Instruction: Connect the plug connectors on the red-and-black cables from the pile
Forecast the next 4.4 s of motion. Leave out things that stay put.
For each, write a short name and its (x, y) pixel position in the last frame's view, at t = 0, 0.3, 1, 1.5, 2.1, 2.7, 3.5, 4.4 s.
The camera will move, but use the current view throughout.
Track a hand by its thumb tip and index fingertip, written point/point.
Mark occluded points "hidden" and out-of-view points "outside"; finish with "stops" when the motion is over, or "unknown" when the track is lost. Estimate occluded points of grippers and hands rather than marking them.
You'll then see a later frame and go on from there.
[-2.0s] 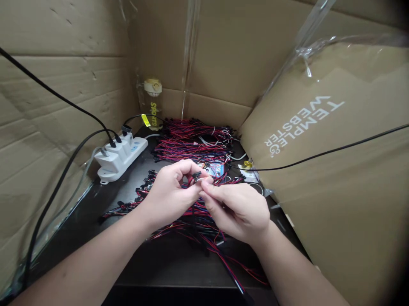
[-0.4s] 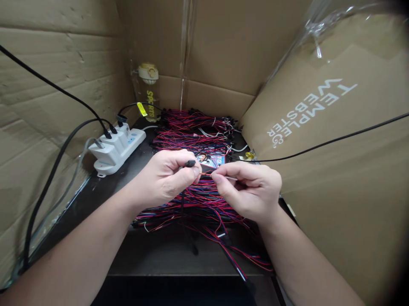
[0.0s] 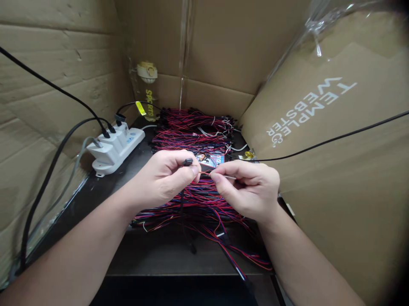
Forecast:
red-and-black cable harness with plug connectors: (201, 175) (200, 177) (197, 180) (197, 181) (198, 183) (201, 184) (200, 183) (202, 167)
left hand: (200, 167)/(194, 183) (198, 168)/(194, 185) (196, 175)/(185, 189) (194, 174)/(182, 187) (194, 179)/(184, 191) (202, 182)/(189, 194) (199, 181)/(194, 194) (202, 168)/(207, 170)
right hand: (212, 176)/(211, 182) (211, 177)/(211, 182) (207, 183)/(208, 185) (215, 185)/(215, 188) (200, 193)/(211, 189) (202, 188)/(207, 189) (214, 185)/(212, 189) (220, 181)/(212, 157)

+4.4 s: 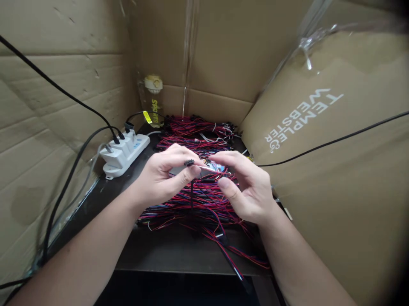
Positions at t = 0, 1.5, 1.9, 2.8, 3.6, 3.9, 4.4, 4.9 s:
red-and-black cable harness with plug connectors: (202, 171) (198, 128) (194, 143) hidden hidden hidden hidden hidden
left hand: (202, 172)/(206, 173) (162, 141)/(157, 149) (161, 147)/(164, 146) (163, 159)/(171, 158) (135, 194)/(145, 186) (141, 185)/(142, 185) (160, 165)/(161, 165) (186, 172)/(186, 170)
right hand: (217, 183)/(210, 162) (236, 108)/(236, 113) (225, 139)/(226, 141) (187, 198)/(187, 196) (207, 182)/(205, 184) (207, 183)/(205, 185) (213, 206)/(207, 201) (174, 179)/(177, 181)

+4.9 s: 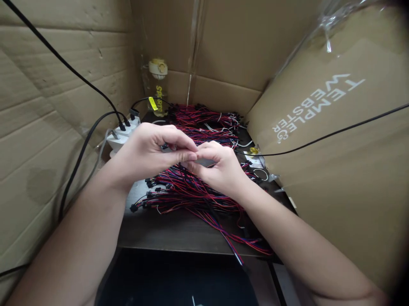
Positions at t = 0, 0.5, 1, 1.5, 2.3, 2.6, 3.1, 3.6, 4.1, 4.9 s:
red-and-black cable harness with black sleeved plug: (191, 174) (188, 169) (189, 168) (191, 166) (195, 167) (196, 165) (197, 166) (202, 166) stops
red-and-black cable harness with orange lead: (204, 185) (203, 180) (204, 180) (205, 180) (208, 184) (210, 182) (209, 184) (212, 183) (213, 184) (216, 179)
left hand: (198, 156)/(197, 154) (166, 139)/(163, 157) (175, 153)/(167, 171) (187, 146)/(176, 161) (187, 149)/(189, 159) (187, 143)/(198, 151) (193, 151)/(200, 151) (210, 157)/(202, 160) (208, 163)/(201, 164) (205, 155)/(202, 141)
right hand: (184, 164)/(186, 166) (190, 155)/(194, 162) (190, 154)/(195, 162) (193, 156)/(200, 145) (198, 161)/(198, 158) (198, 162)/(200, 161) (200, 153)/(201, 157) (205, 143)/(205, 148) (205, 141)/(204, 146) (201, 152)/(201, 151)

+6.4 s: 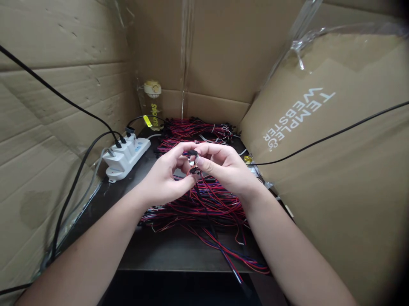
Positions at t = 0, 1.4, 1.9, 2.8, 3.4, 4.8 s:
red-and-black cable harness with black sleeved plug: (197, 187) (191, 184) (190, 188) (181, 138) (172, 158) (173, 130)
red-and-black cable harness with orange lead: (211, 196) (216, 179) (214, 200) (210, 67) (176, 96) (183, 109)
left hand: (198, 176)/(202, 150) (172, 142)/(176, 150) (177, 145)/(177, 156) (177, 140)/(178, 143) (171, 140)/(176, 140) unknown
right hand: (194, 162)/(192, 163) (224, 138)/(218, 138) (201, 173)/(208, 172) (222, 89)/(212, 115) (179, 100)/(192, 125) (228, 71)/(233, 95)

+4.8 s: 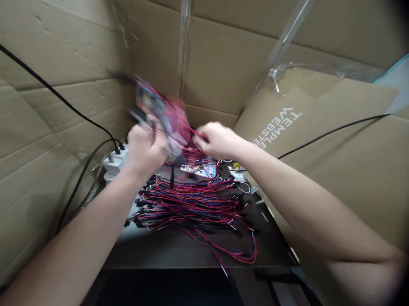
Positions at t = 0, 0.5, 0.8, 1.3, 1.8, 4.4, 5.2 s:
red-and-black cable harness with black sleeved plug: (171, 143) (189, 107) (190, 166) (189, 166) (191, 166) (148, 176) (151, 171)
red-and-black cable harness with orange lead: (180, 126) (225, 108) (210, 159) (209, 161) (204, 159) (216, 166) (198, 182)
right hand: (216, 100)/(220, 118) (219, 118)/(230, 123) (221, 143)/(221, 165) (229, 162)/(219, 171) (206, 159)/(211, 133) (229, 132)/(241, 127) (181, 194)/(184, 204)

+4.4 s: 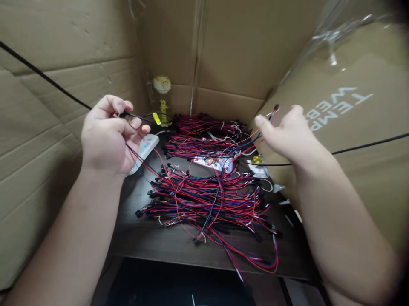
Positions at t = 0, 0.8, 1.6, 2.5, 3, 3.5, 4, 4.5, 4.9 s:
red-and-black cable harness with black sleeved plug: (157, 172) (160, 166) (176, 170) (172, 160) (184, 174) (193, 186) (201, 195) (193, 169) hidden
red-and-black cable harness with orange lead: (233, 160) (212, 177) (216, 168) (217, 170) (225, 169) (208, 180) (236, 156) (232, 145) (227, 146)
left hand: (136, 136)/(119, 113) (144, 145)/(128, 128) (181, 174)/(173, 160) (173, 162)/(176, 159) unknown
right hand: (254, 120)/(270, 113) (192, 191)/(196, 202) (227, 173)/(229, 182) (192, 193)/(194, 196) (224, 162)/(228, 154) (196, 195)/(204, 200) (346, 56)/(317, 96) unknown

